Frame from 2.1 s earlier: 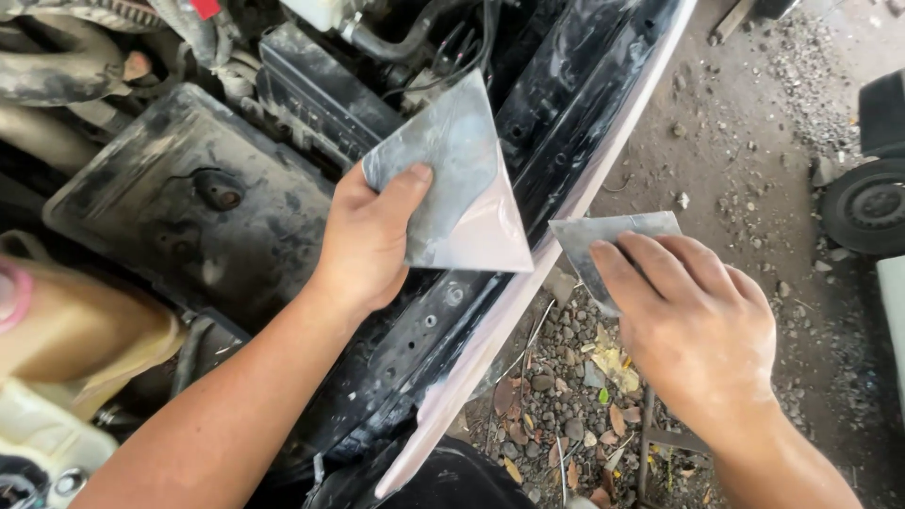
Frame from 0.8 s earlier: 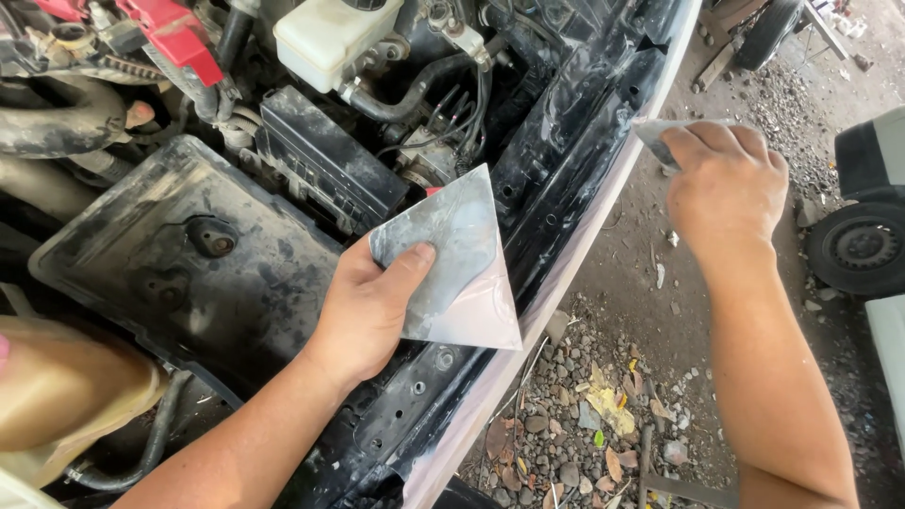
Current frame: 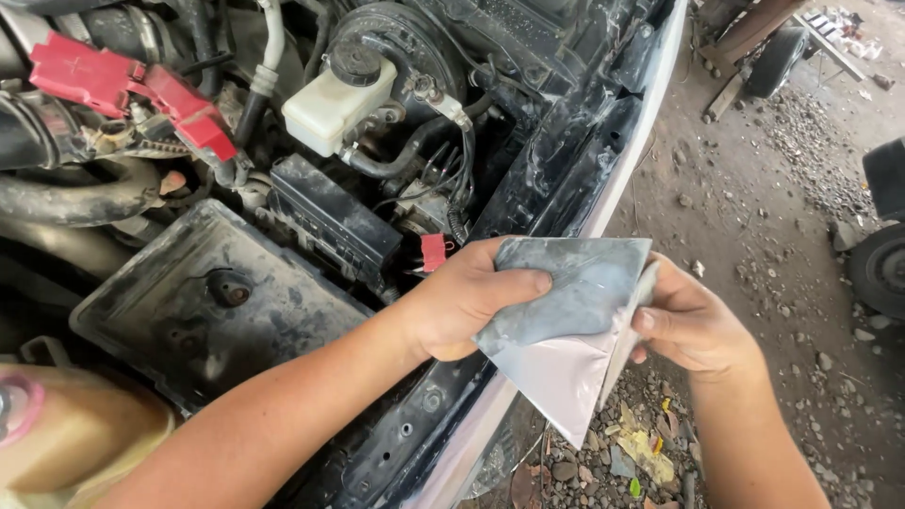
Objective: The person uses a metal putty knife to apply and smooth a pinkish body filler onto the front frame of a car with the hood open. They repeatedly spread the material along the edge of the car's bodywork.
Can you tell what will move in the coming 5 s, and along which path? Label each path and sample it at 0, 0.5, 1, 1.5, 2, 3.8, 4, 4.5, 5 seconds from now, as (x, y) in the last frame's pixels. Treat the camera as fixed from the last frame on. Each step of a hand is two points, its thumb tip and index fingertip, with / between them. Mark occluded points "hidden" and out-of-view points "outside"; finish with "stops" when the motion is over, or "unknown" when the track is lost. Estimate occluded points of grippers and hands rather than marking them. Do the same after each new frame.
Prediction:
grey metal putty knife with a blob of filler: (566, 322) (551, 234) (533, 184) (534, 175) (506, 190) (330, 175) (408, 216) (447, 206) (349, 141)
pink-coated metal putty knife: (629, 325) (651, 230) (564, 322) (579, 312) (592, 303) (680, 389) (683, 390) (682, 373) (696, 156)
left hand: (541, 279)/(562, 263) (529, 236)/(528, 205) (496, 211)/(494, 161) (491, 156)/(500, 142) (483, 169)/(493, 156) (276, 149)/(316, 142) (342, 162)/(367, 166) (411, 156)/(414, 143) (318, 127)/(328, 105)
right hand: (643, 314)/(618, 276) (654, 278)/(661, 238) (535, 328)/(551, 276) (618, 302)/(621, 252) (605, 362)/(588, 320) (731, 420)/(708, 371) (734, 425)/(708, 372) (733, 402)/(704, 354) (726, 177)/(715, 130)

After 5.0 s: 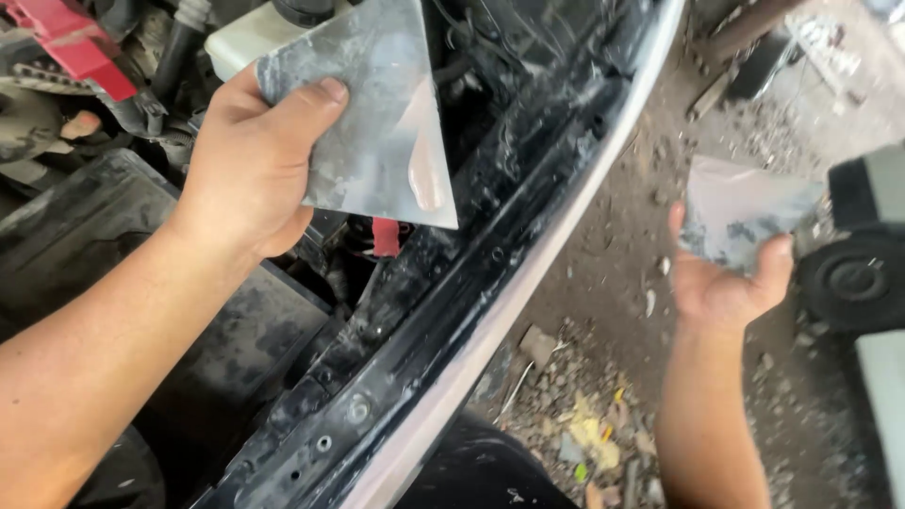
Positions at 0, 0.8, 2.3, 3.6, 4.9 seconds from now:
grey metal putty knife with a blob of filler: (371, 116) (320, 73) (362, 73) (369, 80) (383, 84)
pink-coated metal putty knife: (742, 212) (687, 30) (682, 32) (677, 47) (675, 44)
left hand: (335, 90)/(353, 64) (291, 33)/(307, 19) (339, 57)/(360, 67) (346, 59)/(362, 52) (359, 65)/(375, 60)
right hand: (773, 244)/(767, 189) (724, 46)/(679, 42) (718, 38)/(688, 38) (700, 22)/(689, 34) (716, 51)/(687, 50)

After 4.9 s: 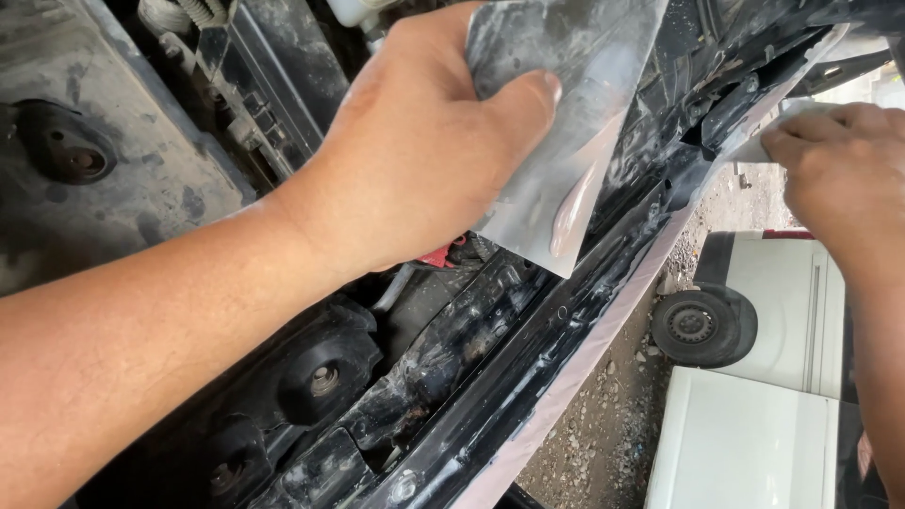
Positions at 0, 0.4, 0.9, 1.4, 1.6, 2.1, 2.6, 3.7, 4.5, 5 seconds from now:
grey metal putty knife with a blob of filler: (563, 120) (552, 124) (544, 113) (549, 55) (560, 38) (589, 48) hidden (571, 105) (598, 7) (552, 88)
pink-coated metal putty knife: (775, 131) (779, 123) (799, 143) (666, 183) (675, 170) (768, 156) (848, 302) (879, 186) (701, 238) (856, 200)
left hand: (551, 83)/(556, 70) (541, 82)/(549, 79) (537, 75)/(537, 90) (514, 3)/outside outside (547, 17)/outside unknown
right hand: (813, 162)/(782, 144) (812, 155)/(777, 130) (835, 179)/(808, 154) (663, 248)/(732, 171) (645, 273)/(708, 163) (754, 247)/(755, 180) (897, 344)/(862, 277) (875, 242)/(881, 164) (696, 285)/(698, 238) (875, 247)/(864, 198)

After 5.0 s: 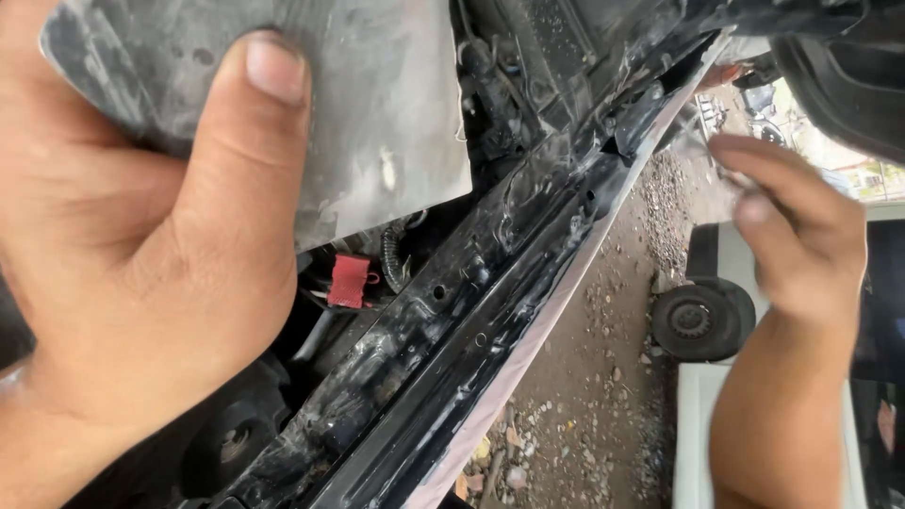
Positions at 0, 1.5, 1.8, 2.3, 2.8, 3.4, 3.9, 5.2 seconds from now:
grey metal putty knife with a blob of filler: (304, 92) (400, 241) (396, 234) (389, 228) (381, 225) (389, 229) (387, 225) (439, 207)
pink-coated metal putty knife: (721, 163) (620, 147) (619, 150) (631, 141) (652, 126) (662, 120) (664, 120) hidden
left hand: (250, 88)/(215, 60) (380, 213)/(403, 229) (374, 207)/(396, 215) (367, 200)/(389, 210) (360, 198)/(383, 208) (367, 199)/(388, 212) (361, 195)/(387, 195) (382, 183)/(406, 159)
right hand: (746, 205)/(729, 159) (632, 161)/(630, 135) (631, 166)/(636, 150) (649, 154)/(650, 134) (674, 153)/(673, 131) (675, 141)/(674, 123) (674, 153)/(675, 138) (509, 300)/(496, 274)

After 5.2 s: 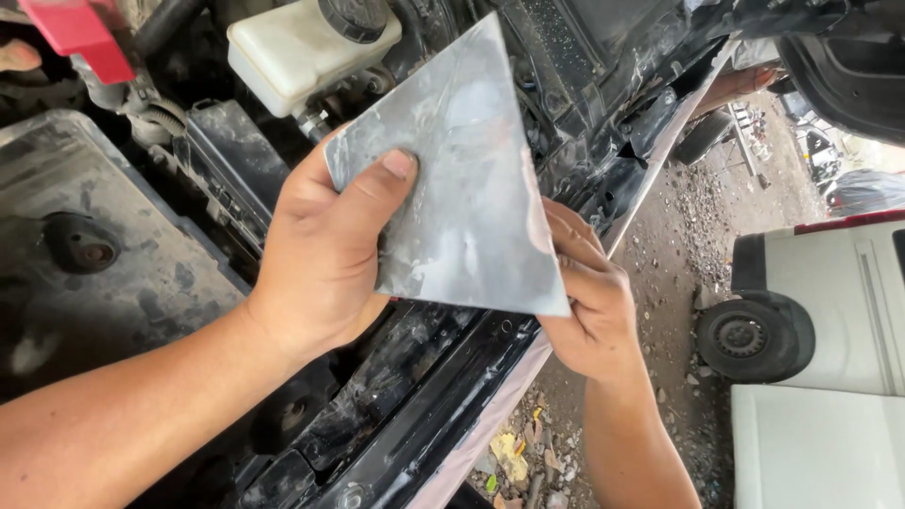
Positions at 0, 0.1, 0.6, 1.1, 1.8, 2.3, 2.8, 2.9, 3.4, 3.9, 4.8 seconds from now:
grey metal putty knife with a blob of filler: (452, 184) (458, 188) (458, 222) (466, 262) (452, 241) (416, 207) (397, 203) (398, 205) (397, 202) (393, 195) (384, 193)
pink-coated metal putty knife: hidden hidden (608, 187) (507, 135) (493, 109) (434, 76) (418, 75) (420, 78) (416, 82) (408, 71) (397, 75)
left hand: (396, 162)/(420, 141) (401, 163)/(425, 136) (423, 203)/(447, 188) (437, 228)/(465, 222) (419, 202)/(449, 195) (372, 173)/(405, 169) (362, 169)/(396, 168) (364, 172)/(397, 172) (365, 170)/(398, 174) (359, 163)/(395, 165) (358, 163)/(390, 174)
right hand: (530, 282)/(517, 256) (551, 274)/(538, 237) (665, 229)/(630, 161) (639, 239)/(596, 157) (519, 316)/(515, 326) (729, 118)/(736, 61) (740, 81)/(733, 35) (739, 83)/(729, 35) (729, 87)/(718, 51) (731, 97)/(737, 23) (747, 100)/(740, 27)

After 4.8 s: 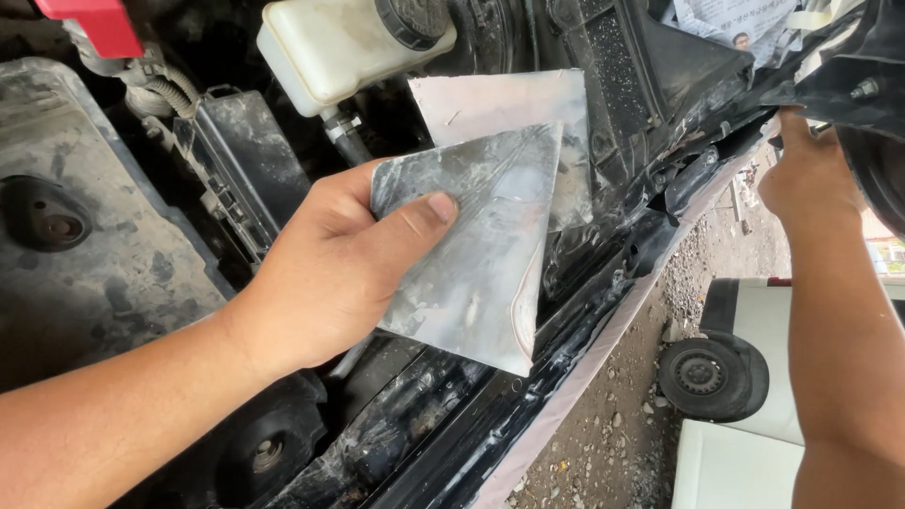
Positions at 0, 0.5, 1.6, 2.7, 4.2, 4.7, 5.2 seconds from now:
right hand: (784, 177)/(789, 106) (787, 190)/(780, 117) (807, 185)/(777, 118) (783, 182)/(781, 111) (755, 214)/(775, 146) (744, 210)/(754, 142) (742, 219)/(734, 156)

